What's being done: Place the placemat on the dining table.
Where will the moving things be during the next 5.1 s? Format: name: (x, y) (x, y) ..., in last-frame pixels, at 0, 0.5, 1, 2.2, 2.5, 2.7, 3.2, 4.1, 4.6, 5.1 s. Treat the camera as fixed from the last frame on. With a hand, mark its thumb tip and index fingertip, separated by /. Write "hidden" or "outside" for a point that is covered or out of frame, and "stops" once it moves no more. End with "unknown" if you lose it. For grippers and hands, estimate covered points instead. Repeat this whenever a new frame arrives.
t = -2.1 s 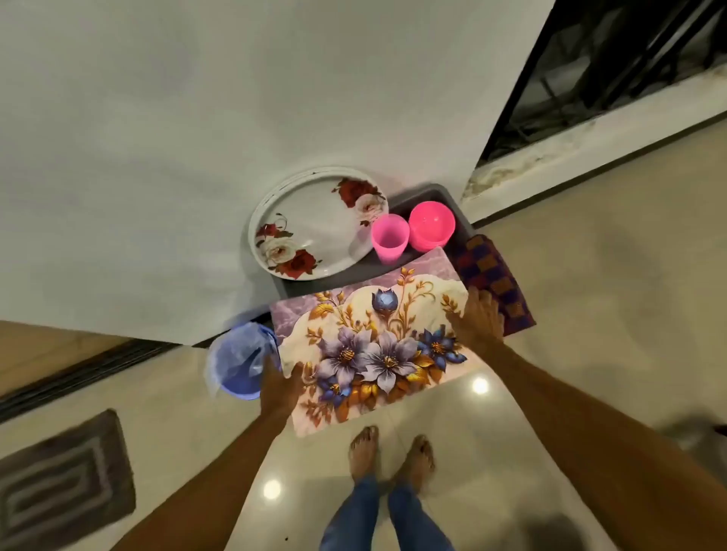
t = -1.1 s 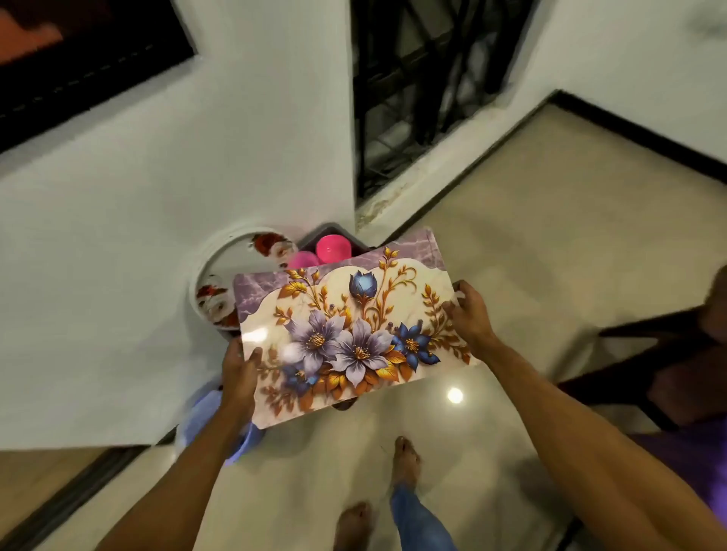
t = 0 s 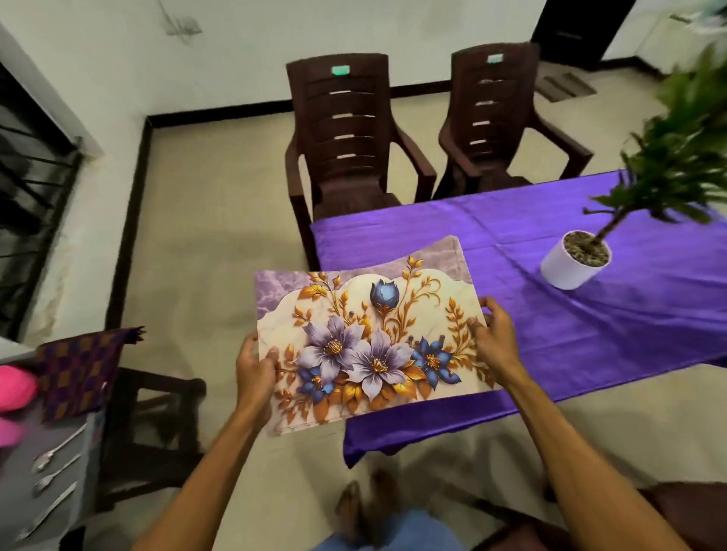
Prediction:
floral placemat: (375, 339) (425, 346) (429, 354) (421, 370) (427, 378) (426, 376) (430, 384) stops
floral placemat: hidden hidden hidden hidden hidden hidden (430, 278) (408, 254) stops
left hand: (272, 347)/(269, 333) (354, 354)/(350, 339) (368, 361)/(361, 350) (385, 338)/(369, 302) (384, 340)/(369, 303) (378, 318)/(371, 296) (362, 247)/(345, 230) (377, 251)/(364, 241) stops
right hand: (469, 318)/(469, 307) (540, 329)/(538, 318) (539, 329)/(537, 320) (486, 327)/(480, 289) (487, 327)/(476, 289) (487, 325)/(481, 289) (479, 244)/(470, 224) (423, 243)/(425, 224) stops

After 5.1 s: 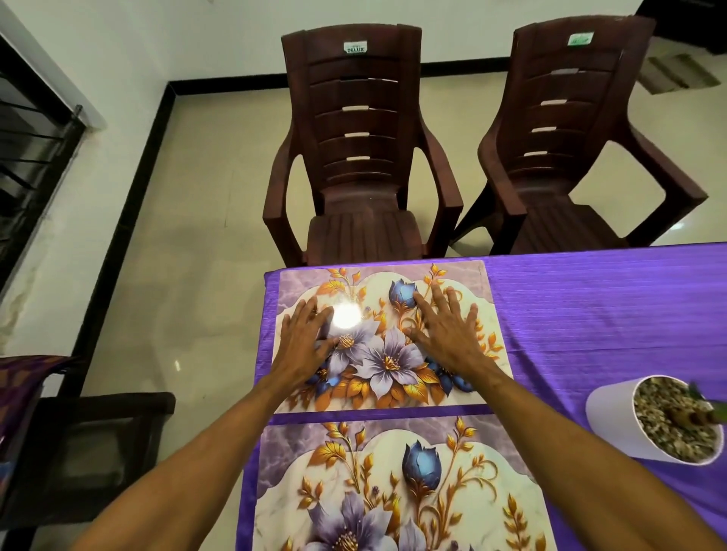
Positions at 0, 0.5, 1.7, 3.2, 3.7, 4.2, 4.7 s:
floral placemat: (386, 335) (396, 357) stops
floral placemat: hidden hidden (411, 516) outside outside outside outside
left hand: (337, 334)/(327, 307) (329, 394)/(323, 374) outside outside/(726, 512) outside outside outside
right hand: (405, 325)/(418, 291) (446, 383)/(454, 359) (550, 547)/(571, 532) outside outside outside outside

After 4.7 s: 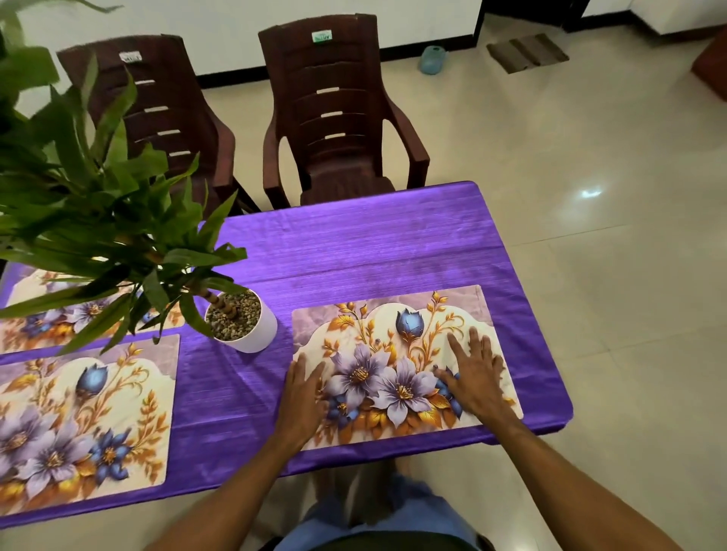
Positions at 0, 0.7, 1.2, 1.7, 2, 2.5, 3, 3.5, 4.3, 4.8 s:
floral placemat: (400, 367) (401, 367) (403, 368) (416, 368) stops
floral placemat: (80, 423) (80, 423) (80, 423) (80, 423) (80, 423) (81, 424) (82, 425) (75, 418) (67, 413) (80, 408)
left hand: (321, 397)/(322, 358) (321, 401)/(322, 362) (323, 398)/(322, 360) (218, 403)/(219, 387) (28, 456)/(30, 443) outside outside outside outside outside
right hand: (435, 366)/(452, 334) (435, 368)/(453, 335) (437, 369)/(454, 336) (307, 390)/(309, 380) (157, 426)/(171, 402) (127, 403)/(163, 371) (145, 397)/(176, 372) (137, 388)/(154, 372) (132, 364)/(142, 362) (138, 358)/(130, 361)

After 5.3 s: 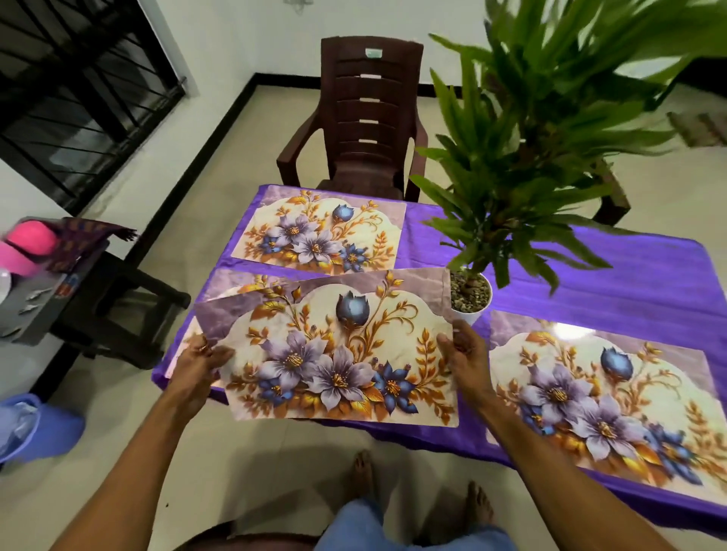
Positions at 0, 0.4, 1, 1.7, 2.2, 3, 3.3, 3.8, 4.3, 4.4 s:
floral placemat: (335, 347) (483, 398) (679, 341) (607, 278) (587, 268) stops
left hand: (235, 354)/(234, 333) (344, 393)/(344, 378) (545, 313)/(548, 292) (528, 268)/(511, 237) (520, 275)/(520, 252) (529, 289)/(525, 265) (531, 291)/(527, 265) (530, 287)/(528, 262) (534, 293)/(526, 266) (533, 292)/(527, 266)
right hand: (440, 335)/(440, 323) (589, 379)/(584, 363) outside (669, 279)/(681, 275) (621, 294)/(632, 275) (623, 297)/(635, 277) stops

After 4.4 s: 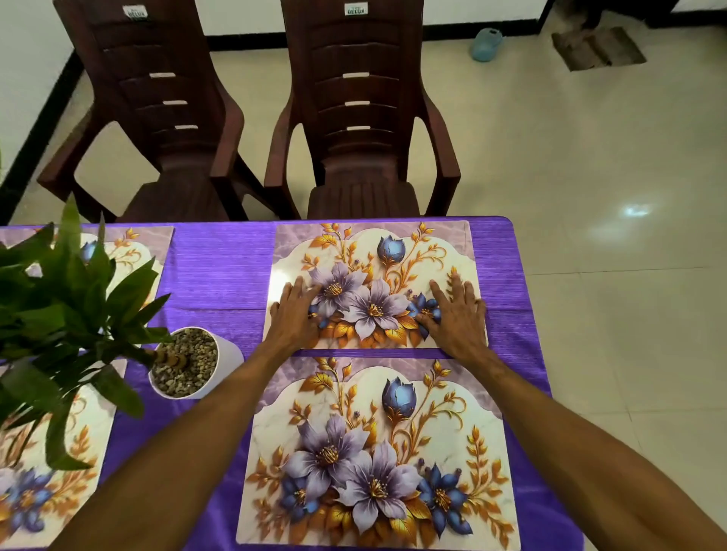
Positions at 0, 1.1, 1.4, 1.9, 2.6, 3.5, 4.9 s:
floral placemat: (45, 460) (45, 460) (45, 460) (45, 460) (45, 460) (45, 460) (12, 448)
floral placemat: (381, 450) (381, 450) (379, 444) (378, 438) (385, 429) stops
left hand: (322, 320)/(316, 286) (305, 378)/(310, 355) (305, 471)/(312, 428) (315, 484)/(312, 438) (186, 491)/(188, 455) outside outside
right hand: (418, 312)/(435, 282) (415, 375)/(427, 339) (419, 455)/(432, 413) (412, 464)/(427, 419) (264, 483)/(273, 443) (44, 455)/(61, 409) (13, 474)/(44, 419)

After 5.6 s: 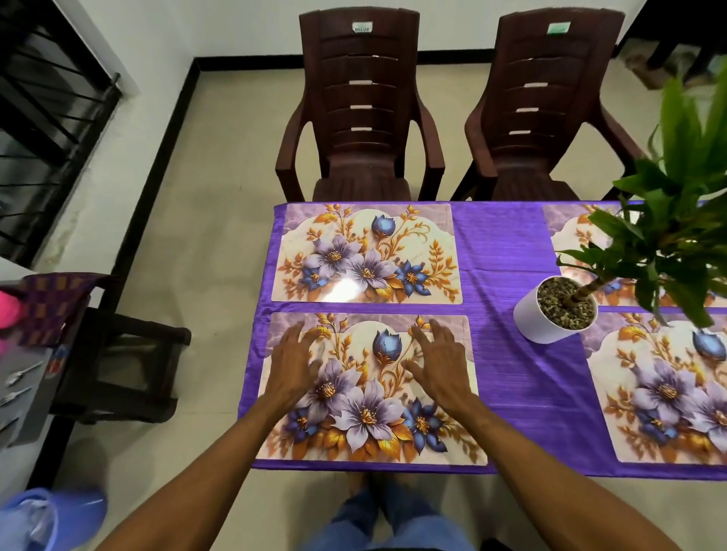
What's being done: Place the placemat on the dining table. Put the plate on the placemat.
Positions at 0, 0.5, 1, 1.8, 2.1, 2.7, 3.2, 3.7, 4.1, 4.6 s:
left hand: (321, 362)/(317, 334) (321, 306)/(319, 279) (323, 305)/(321, 279) (299, 316)/(290, 287) (231, 346)/(220, 317) outside outside outside outside outside
right hand: (404, 359)/(415, 326) (402, 298)/(407, 274) (404, 296)/(409, 277) (373, 305)/(379, 280) (304, 330)/(307, 302) (33, 378)/(37, 345) outside outside outside outside

